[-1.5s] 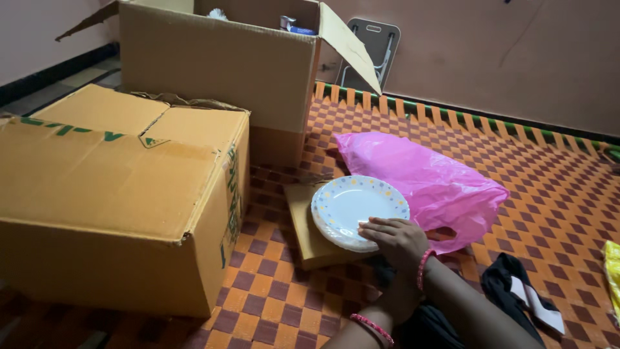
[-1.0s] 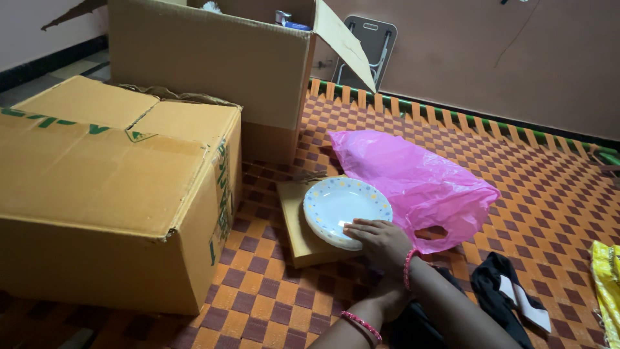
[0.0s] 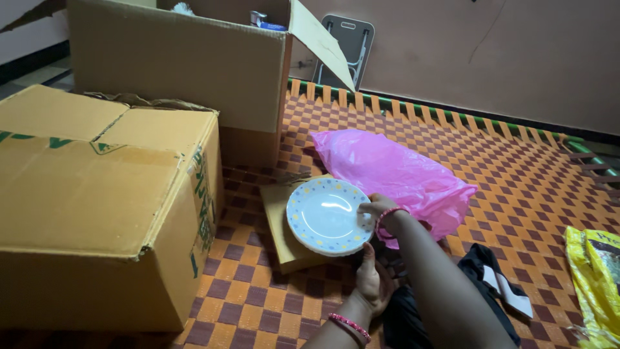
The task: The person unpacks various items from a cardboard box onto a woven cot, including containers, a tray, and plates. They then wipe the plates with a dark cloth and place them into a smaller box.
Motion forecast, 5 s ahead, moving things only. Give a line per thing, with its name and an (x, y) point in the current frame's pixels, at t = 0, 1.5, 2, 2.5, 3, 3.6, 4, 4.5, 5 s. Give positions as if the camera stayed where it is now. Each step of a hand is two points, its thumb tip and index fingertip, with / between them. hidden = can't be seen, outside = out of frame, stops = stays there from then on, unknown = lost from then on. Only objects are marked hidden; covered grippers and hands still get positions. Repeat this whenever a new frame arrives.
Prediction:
stack of white patterned plates: (329, 216) (507, 245) (500, 242) (511, 241) (602, 228) (510, 194) (485, 198) (461, 211) (475, 216)
small flat cardboard box: (287, 235) (337, 287) (326, 280) (418, 321) (429, 316) (422, 316) (418, 316) (424, 329) (413, 317)
left hand: (363, 243)/(397, 241) (344, 259)/(308, 235) (298, 249)/(281, 240) (430, 297)/(419, 288) (440, 288)/(434, 268) (424, 267)/(425, 232) (441, 279)/(419, 245) (413, 326)/(433, 307) (413, 281)/(448, 246)
right hand: (360, 209)/(360, 205) (540, 279)/(524, 252) (523, 270)/(510, 258) (537, 272)/(529, 254) outside (575, 215)/(597, 191) (543, 213)/(566, 184) (521, 215)/(536, 187) (528, 224)/(551, 198)

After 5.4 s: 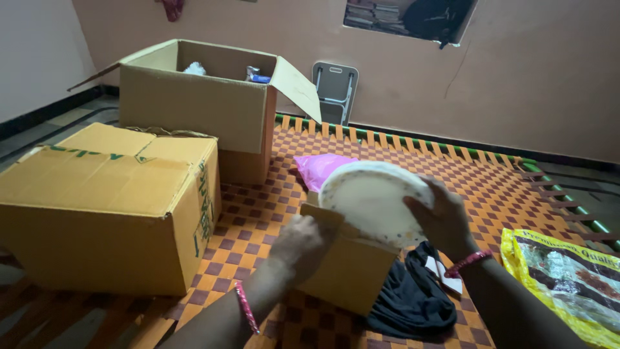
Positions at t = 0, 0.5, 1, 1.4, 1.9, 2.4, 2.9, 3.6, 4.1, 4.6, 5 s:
stack of white patterned plates: (374, 202) (334, 218) hidden hidden hidden hidden hidden hidden hidden hidden hidden
left hand: (328, 246)/(330, 236) (316, 244)/(309, 219) (315, 261)/(318, 243) (320, 237)/(324, 218) (323, 244)/(317, 200) (341, 246)/(335, 203) (352, 244)/(333, 208) (317, 235)/(323, 229) (319, 235)/(331, 224) (334, 249)/(340, 210) (336, 252)/(339, 214)
right hand: (406, 200)/(415, 179) (355, 231)/(351, 210) (352, 260)/(345, 242) (380, 253)/(364, 226) (382, 247)/(376, 212) (385, 245)/(375, 226) (375, 248)/(374, 220) (399, 253)/(384, 222) (383, 262)/(379, 238) (383, 259)/(375, 225) (378, 263)/(374, 220)

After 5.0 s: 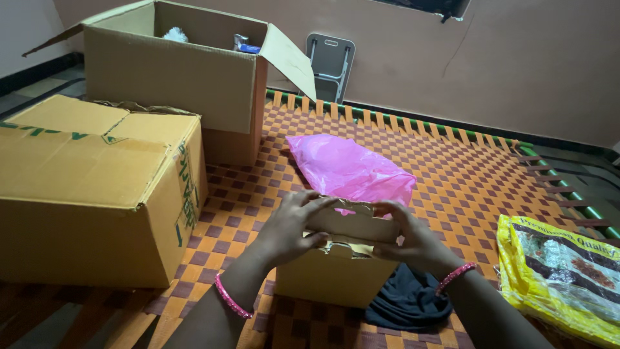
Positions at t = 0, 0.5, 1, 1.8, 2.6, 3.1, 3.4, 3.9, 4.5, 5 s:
left hand: (330, 241)/(335, 200) (333, 253)/(326, 236) (334, 242)/(325, 238) (338, 237)/(329, 236) (333, 240)/(320, 222) (326, 231)/(322, 224) (326, 228)/(319, 222) (325, 227)/(321, 217) (324, 222)/(324, 208) (325, 228)/(322, 212)
right hand: (373, 253)/(371, 207) (371, 243)/(368, 221) (360, 239)/(357, 232) (362, 231)/(359, 223) (364, 244)/(352, 239) (362, 236)/(361, 229) (362, 233)/(363, 227) (358, 235)/(358, 227) (359, 230)/(357, 223) (347, 232)/(351, 216)

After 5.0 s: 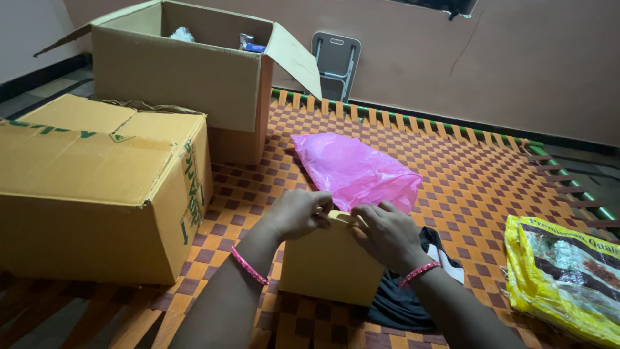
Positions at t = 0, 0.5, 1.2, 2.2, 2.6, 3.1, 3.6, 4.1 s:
left hand: (329, 224)/(327, 208) (322, 218)/(325, 207) (323, 219)/(327, 207) (331, 224)/(324, 215) (335, 221)/(330, 210) (348, 225)/(329, 213) (333, 215)/(327, 208) (338, 221)/(326, 217)
right hand: (351, 228)/(356, 212) (343, 224)/(344, 208) (339, 220)/(346, 210) (365, 237)/(356, 217) (365, 225)/(363, 216) (362, 225)/(363, 218) (363, 238)/(363, 229) (355, 231)/(359, 223)

